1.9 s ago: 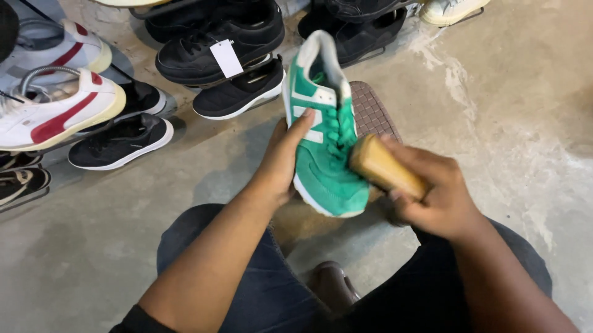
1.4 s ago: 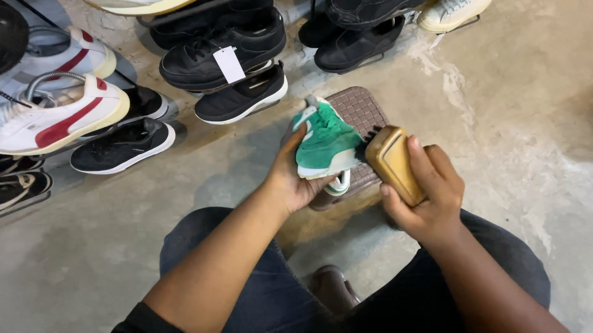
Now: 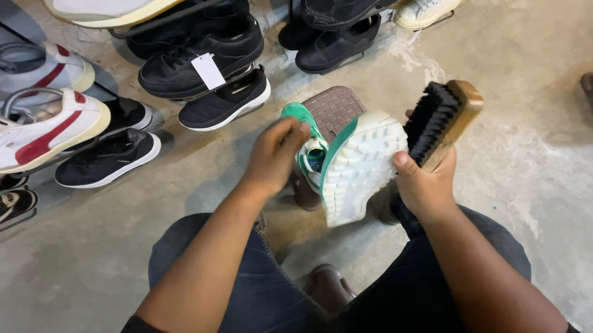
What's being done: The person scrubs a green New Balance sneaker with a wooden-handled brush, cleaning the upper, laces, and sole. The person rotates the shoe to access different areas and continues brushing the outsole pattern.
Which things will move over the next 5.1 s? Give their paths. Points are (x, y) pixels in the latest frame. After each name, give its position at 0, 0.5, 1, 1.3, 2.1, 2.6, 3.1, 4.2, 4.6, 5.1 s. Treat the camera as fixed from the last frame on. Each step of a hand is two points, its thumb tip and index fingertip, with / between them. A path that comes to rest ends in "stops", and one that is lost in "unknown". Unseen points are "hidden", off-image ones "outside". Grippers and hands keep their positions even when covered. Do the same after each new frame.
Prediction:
green sneaker with white sole: (359, 166) (341, 181) (330, 183) (329, 183) (326, 182) (331, 177) (323, 172) (320, 166) stops
wooden brush with black bristles: (443, 126) (396, 133) (372, 159) (373, 160) (356, 171) (370, 154) (358, 164) (346, 174) (344, 173) (352, 164)
left hand: (311, 128)/(305, 148) (335, 147)/(364, 135) (324, 145)/(349, 155) (327, 137)/(344, 160) (315, 148)/(342, 137) (305, 144)/(340, 131) (295, 139)/(332, 123) (312, 137)/(322, 119) (300, 129)/(315, 108) (292, 130)/(322, 110)
right hand: (395, 152)/(417, 116) (368, 152)/(396, 120) (363, 184)/(377, 133) (366, 181)/(381, 134) (349, 188)/(361, 149) (366, 168)/(382, 128) (351, 182)/(362, 142) (345, 196)/(347, 152) (342, 192)/(345, 151) (347, 182)/(355, 139)

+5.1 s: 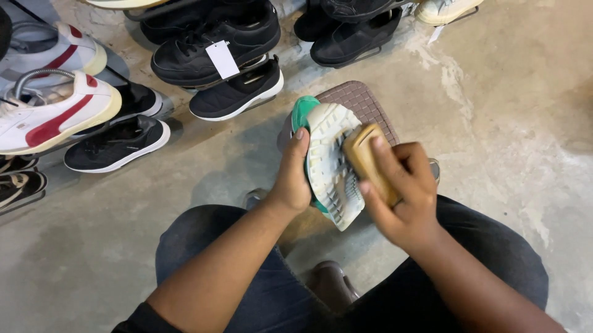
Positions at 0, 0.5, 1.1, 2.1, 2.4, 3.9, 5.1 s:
green sneaker with white sole: (334, 165) (333, 164) (328, 160) (327, 161) (321, 161) (311, 152) (314, 151)
wooden brush with black bristles: (372, 165) (382, 153) (363, 175) (352, 162) (362, 146) (359, 172) (378, 147)
left hand: (312, 126)/(343, 106) (298, 124)/(326, 96) (291, 120)/(330, 100) (311, 118)/(327, 98) (287, 111)/(331, 99) (279, 122)/(312, 98) (274, 121)/(305, 98)
right hand: (366, 183)/(378, 139) (379, 168)/(397, 122) (357, 195)/(364, 158) (350, 186)/(355, 152) (363, 168)/(364, 137) (373, 178)/(367, 135) (415, 187)/(372, 127)

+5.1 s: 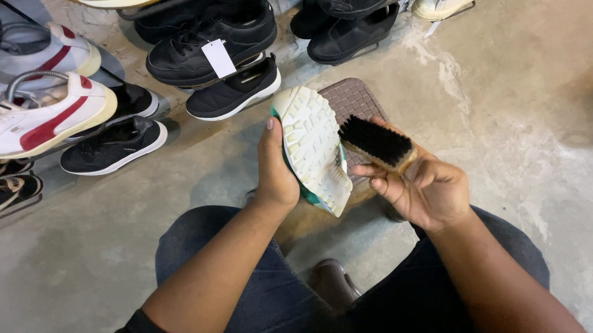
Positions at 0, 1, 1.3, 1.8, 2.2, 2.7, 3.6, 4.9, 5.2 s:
green sneaker with white sole: (313, 150) (314, 153) (314, 149) (312, 149) (311, 150) (313, 145) (308, 142) (297, 139) (293, 135)
wooden brush with black bristles: (378, 145) (391, 152) (339, 185) (354, 165) (362, 156) (344, 183) (329, 190) (345, 168) (327, 194)
left hand: (273, 120)/(304, 97) (275, 118)/(304, 96) (277, 126)/(311, 104) (275, 123)/(313, 100) (272, 123)/(308, 97) (267, 121)/(312, 100) (255, 115)/(297, 98) (242, 109)/(280, 87) (234, 105)/(270, 84)
right hand: (416, 185)/(371, 125) (395, 164)/(402, 138) (342, 210)/(337, 179) (348, 183)/(348, 146) (355, 169)/(361, 132) (341, 206)/(338, 179) (328, 215)/(323, 193) (343, 186)/(340, 160) (327, 219)/(315, 203)

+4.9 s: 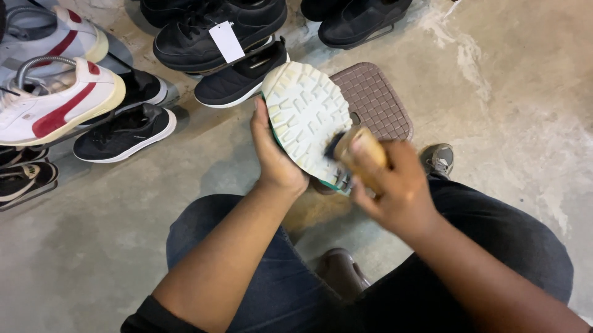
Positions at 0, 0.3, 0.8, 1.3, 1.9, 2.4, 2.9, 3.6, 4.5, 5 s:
green sneaker with white sole: (309, 126) (305, 122) (304, 128) (304, 126) (329, 137) (320, 121) (313, 125) (305, 115) (290, 112) (281, 108)
wooden brush with black bristles: (359, 157) (340, 184) (362, 155) (377, 141) (379, 143) (360, 175) (358, 163) (355, 169) (377, 148) (360, 177)
left hand: (252, 94)/(292, 71) (244, 90)/(281, 68) (240, 84)/(281, 62) (239, 86)/(279, 66) (308, 90)/(296, 90) (332, 121)/(299, 86) (310, 128)/(288, 86) (302, 125)/(281, 80) (282, 113)/(257, 69) (269, 112)/(254, 76)
right hand: (357, 175)/(354, 149) (339, 210)/(327, 193) (357, 169)/(354, 148) (371, 155)/(374, 120) (355, 176)/(394, 102) (355, 197)/(349, 162) (356, 182)/(352, 154) (350, 191)/(343, 163) (371, 161)/(367, 134) (352, 194)/(342, 171)

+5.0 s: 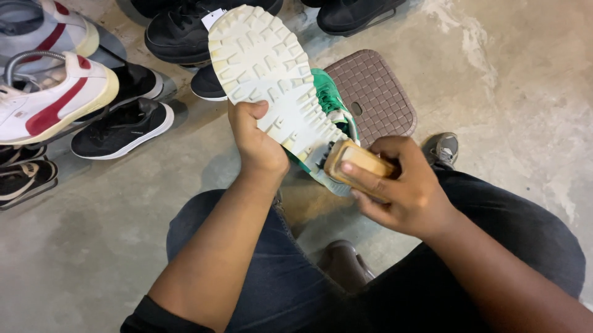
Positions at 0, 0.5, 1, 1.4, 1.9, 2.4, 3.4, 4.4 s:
green sneaker with white sole: (278, 99) (275, 97) (278, 102) (278, 96) (297, 99) (317, 109) (277, 96) (259, 91)
wooden brush with black bristles: (360, 170) (374, 148) (367, 153) (361, 159) (363, 166) (377, 147) (355, 164) (352, 184)
left hand: (265, 103)/(249, 66) (261, 96)/(241, 57) (273, 105)/(248, 65) (288, 94)/(235, 60) (298, 83)/(261, 56) (315, 97)/(288, 52) (237, 74)/(254, 55) (193, 61)/(222, 43)
right hand: (353, 188)/(342, 164) (370, 161)/(362, 139) (361, 165)/(356, 138) (356, 173)/(349, 146) (358, 187)/(354, 160) (370, 157)/(368, 130) (350, 186)/(344, 165) (346, 206)/(334, 190)

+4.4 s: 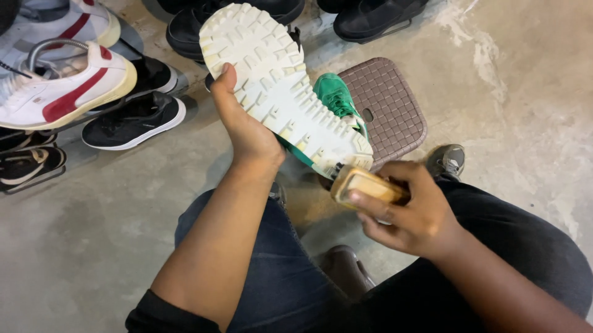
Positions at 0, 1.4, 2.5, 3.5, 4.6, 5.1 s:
green sneaker with white sole: (281, 93) (276, 97) (276, 92) (284, 90) (291, 99) (293, 92)
wooden brush with black bristles: (368, 190) (385, 179) (398, 169) (387, 156) (376, 162) (382, 164)
left hand: (222, 59)/(248, 43) (218, 58)/(248, 35) (216, 65)/(248, 33) (237, 76)/(256, 41) (249, 67)/(267, 49) (252, 67)/(266, 33)
right hand: (360, 211)/(351, 195) (376, 202)/(373, 185) (388, 184)/(391, 162) (375, 164)/(379, 137) (368, 175)/(367, 151) (373, 177)/(372, 151)

